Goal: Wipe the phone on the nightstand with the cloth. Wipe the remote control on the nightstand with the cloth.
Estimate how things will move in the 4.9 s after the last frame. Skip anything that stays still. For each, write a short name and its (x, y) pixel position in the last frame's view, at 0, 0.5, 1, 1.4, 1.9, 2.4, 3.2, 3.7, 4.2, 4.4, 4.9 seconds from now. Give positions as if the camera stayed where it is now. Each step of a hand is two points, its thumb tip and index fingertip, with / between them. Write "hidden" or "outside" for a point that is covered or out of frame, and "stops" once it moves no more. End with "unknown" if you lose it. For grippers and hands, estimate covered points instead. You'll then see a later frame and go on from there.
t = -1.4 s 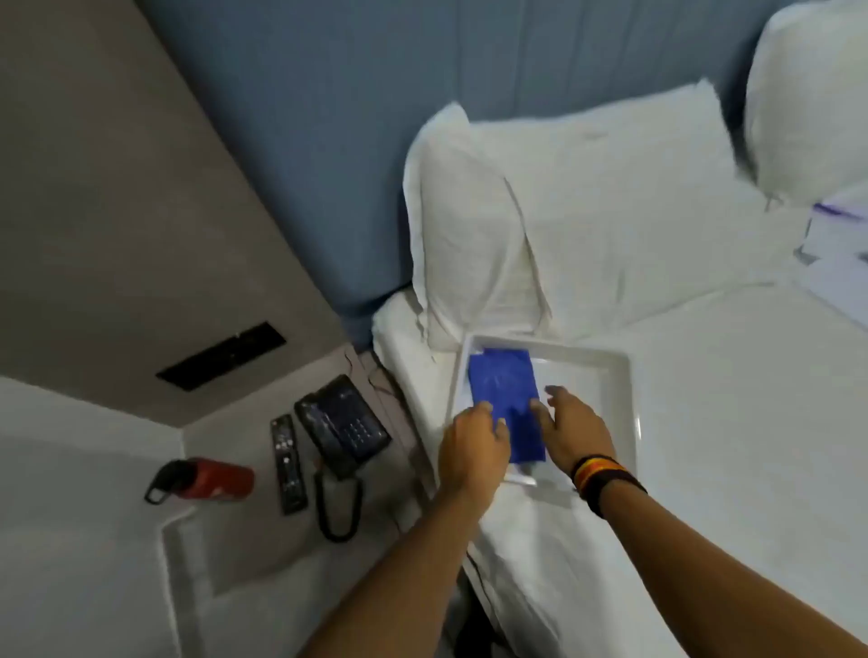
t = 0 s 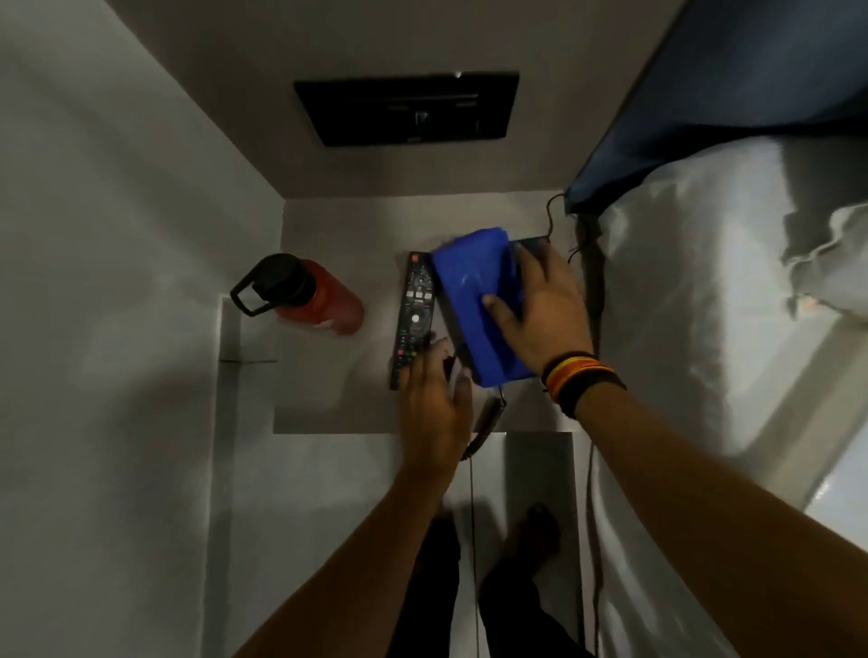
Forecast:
blue cloth: (481, 301) (478, 350) (528, 294) (532, 336) (472, 328) (407, 300) (399, 348) (408, 328) (401, 308) (400, 313) (414, 293)
left hand: (468, 366)/(448, 341) (471, 375)/(464, 333) (493, 345)/(472, 296) (497, 354)/(475, 297) (430, 385)/(390, 338) (413, 385)/(391, 342) (410, 387)/(401, 349) (421, 387)/(391, 343) (445, 381)/(413, 326) (436, 377)/(417, 333) (447, 389)/(402, 334)
right hand: (488, 297)/(517, 252) (482, 357)/(481, 314) (534, 284)/(540, 226) (546, 376)/(523, 315) (490, 335)/(493, 296) (434, 335)/(418, 290) (417, 375)/(402, 337) (432, 358)/(414, 316) (430, 319)/(411, 286) (431, 335)/(409, 300) (437, 278)/(423, 249)

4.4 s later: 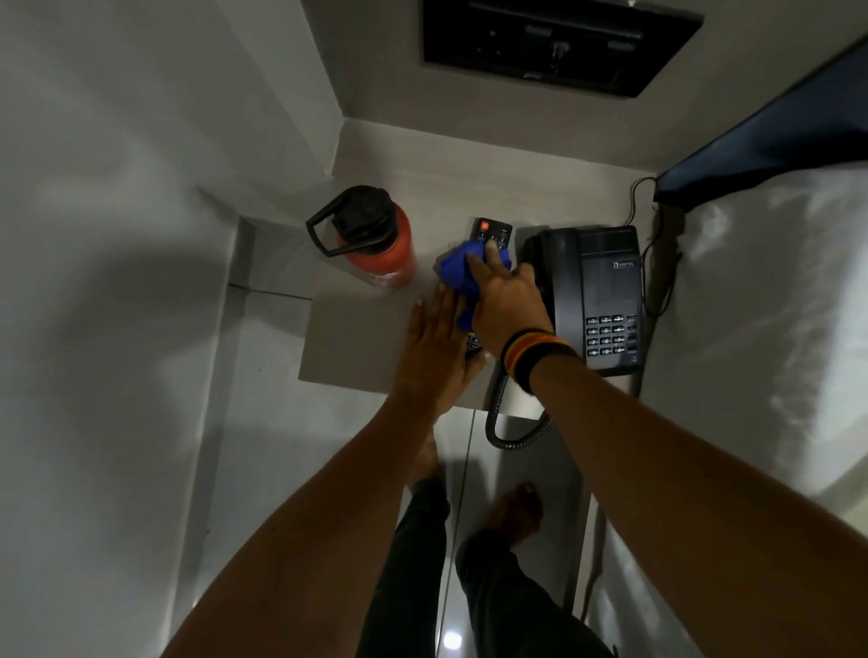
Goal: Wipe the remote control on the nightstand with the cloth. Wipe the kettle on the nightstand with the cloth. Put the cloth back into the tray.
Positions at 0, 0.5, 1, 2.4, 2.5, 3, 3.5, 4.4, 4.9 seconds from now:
blue cloth: (465, 274) (496, 257) (462, 304) (534, 332) (536, 309) (348, 224) (507, 398) (801, 395) outside
red bottle with black lid: (377, 240) (377, 240) (377, 240) (385, 231) (386, 233) (359, 217) (335, 209) (349, 251) (349, 251)
left hand: (485, 351)/(469, 298) (495, 365)/(453, 296) (472, 374)/(463, 310) (429, 231)/(407, 187) (433, 192)/(406, 174) (327, 60)/(326, 117) (279, 94)/(283, 134) (457, 341)/(459, 322) outside
right hand: (491, 305)/(472, 261) (523, 244)/(509, 206) (471, 319)/(467, 283) (545, 313)/(548, 319) (551, 280)/(544, 277) (426, 291)/(331, 218) (545, 349)/(501, 338) outside/(808, 342) outside

